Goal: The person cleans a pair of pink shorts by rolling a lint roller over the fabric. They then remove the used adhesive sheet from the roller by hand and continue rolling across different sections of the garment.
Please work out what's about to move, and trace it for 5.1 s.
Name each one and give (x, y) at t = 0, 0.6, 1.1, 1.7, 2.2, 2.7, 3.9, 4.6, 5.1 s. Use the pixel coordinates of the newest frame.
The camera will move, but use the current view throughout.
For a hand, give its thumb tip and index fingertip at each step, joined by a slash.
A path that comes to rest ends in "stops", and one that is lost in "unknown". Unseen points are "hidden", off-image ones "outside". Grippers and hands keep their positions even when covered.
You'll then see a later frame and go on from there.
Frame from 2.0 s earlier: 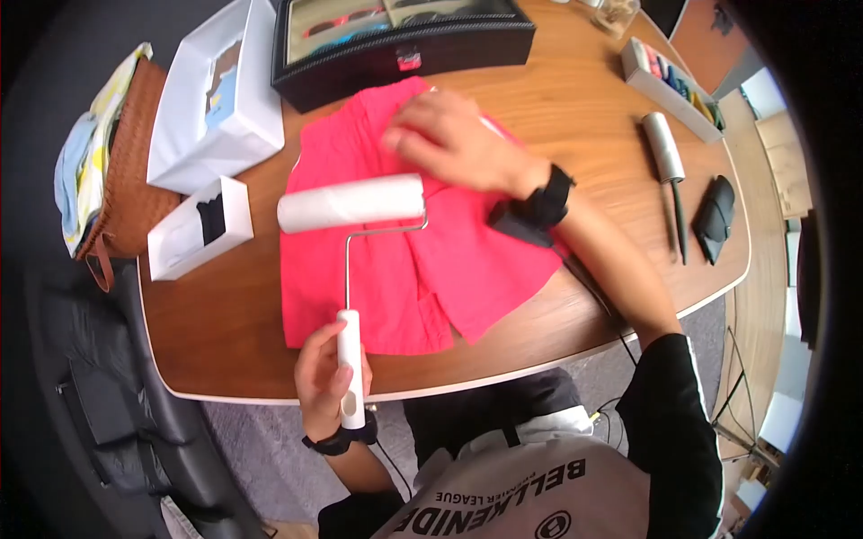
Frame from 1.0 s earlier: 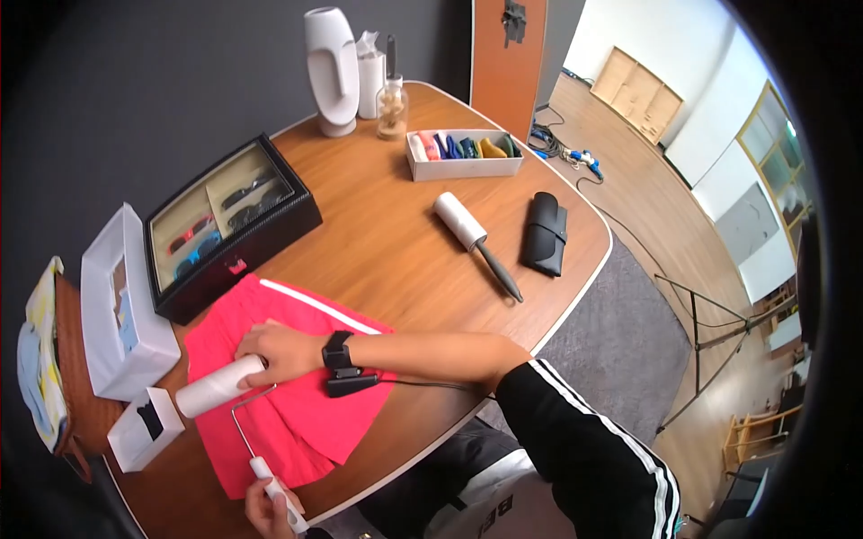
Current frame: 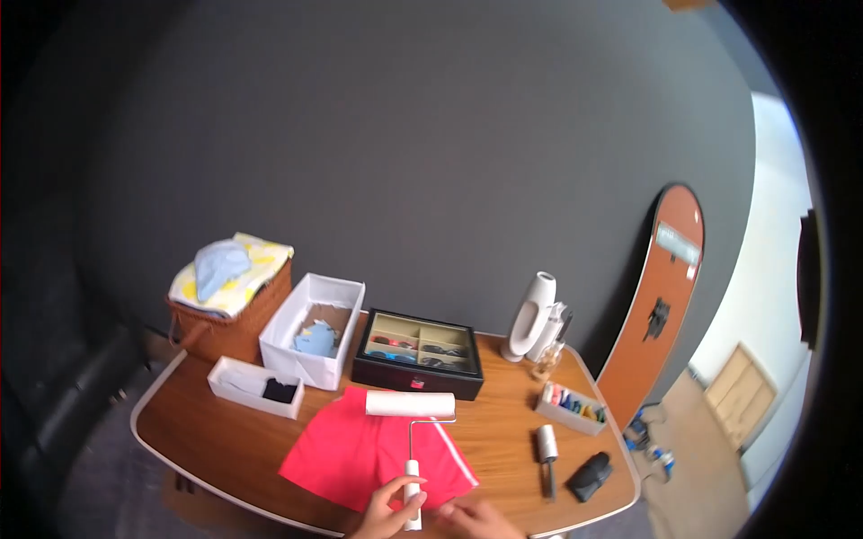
large white lint roller with white handle: (410, 403) (447, 448) (444, 436) (443, 424) (465, 485) (423, 408) (422, 403) (393, 401) (363, 425)
left hand: (420, 496)/(420, 479) (423, 508)/(421, 491) (360, 417)/(354, 420) (349, 403)/(346, 409) (349, 405)/(347, 409) (348, 404)/(345, 409) (339, 392)/(340, 401) (384, 445)/(385, 449) (353, 470)/(349, 470)
right hand: (443, 509)/(439, 502) (472, 526)/(467, 515) (470, 513)/(478, 496) (471, 517)/(472, 494) outside (468, 487)/(471, 459) (421, 426)/(421, 427) (378, 408)/(384, 422) (412, 316)/(407, 319)

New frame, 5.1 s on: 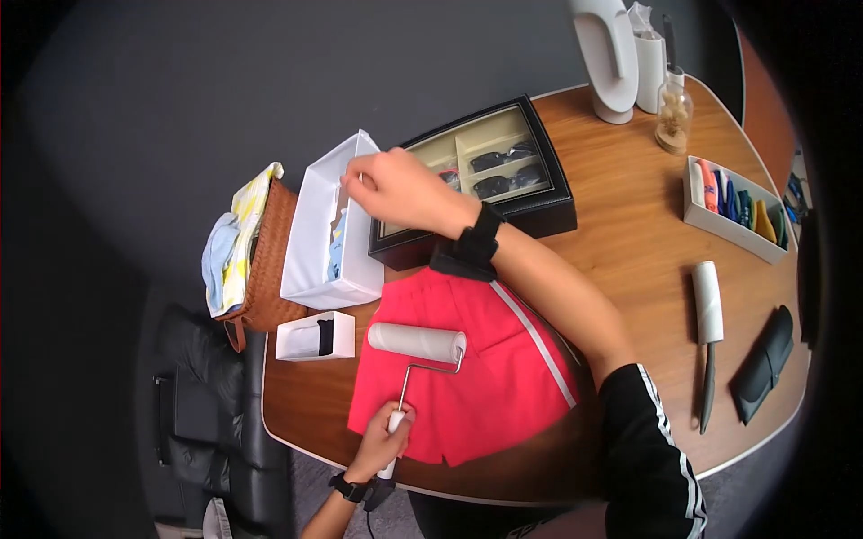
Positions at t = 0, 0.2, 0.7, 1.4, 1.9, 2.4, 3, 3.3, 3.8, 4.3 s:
large white lint roller with white handle: (417, 342) (415, 342) (406, 323) (405, 315) (402, 359) (471, 322) (482, 312) (485, 312) (482, 307) (459, 313)
left hand: (413, 415)/(412, 414) (411, 415)/(410, 415) (400, 396)/(401, 400) (402, 403)/(402, 385) (425, 433)/(428, 415) (493, 373)/(493, 368) (403, 324)/(411, 331) (399, 324)/(408, 326) stops
right hand: (348, 187)/(355, 189) (383, 191)/(393, 183) (413, 243)/(408, 224) (406, 248)/(398, 223) (446, 357)/(450, 330) (511, 412)/(526, 370) (533, 418)/(529, 363) (544, 410)/(548, 359) (555, 397)/(561, 359) (546, 400)/(546, 369)

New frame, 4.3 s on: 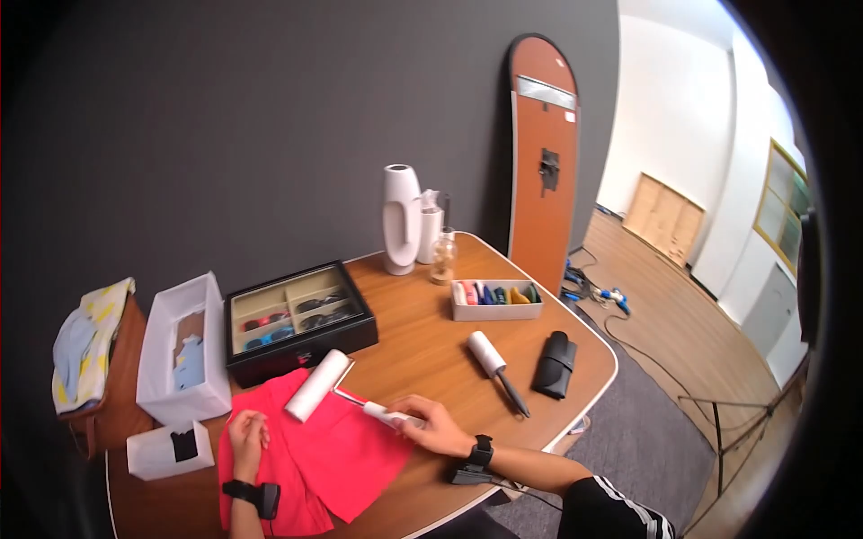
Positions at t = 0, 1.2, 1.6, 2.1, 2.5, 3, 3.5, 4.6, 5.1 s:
large white lint roller with white handle: (317, 385) (320, 400) (314, 396) (311, 393) (312, 392) (333, 402) (314, 393) stops
right hand: (398, 427)/(387, 410) (406, 413)/(402, 411) (396, 416)/(390, 412) (384, 424)/(379, 411) (384, 426)/(379, 409) (410, 411)/(404, 409) (378, 432)/(373, 412) stops

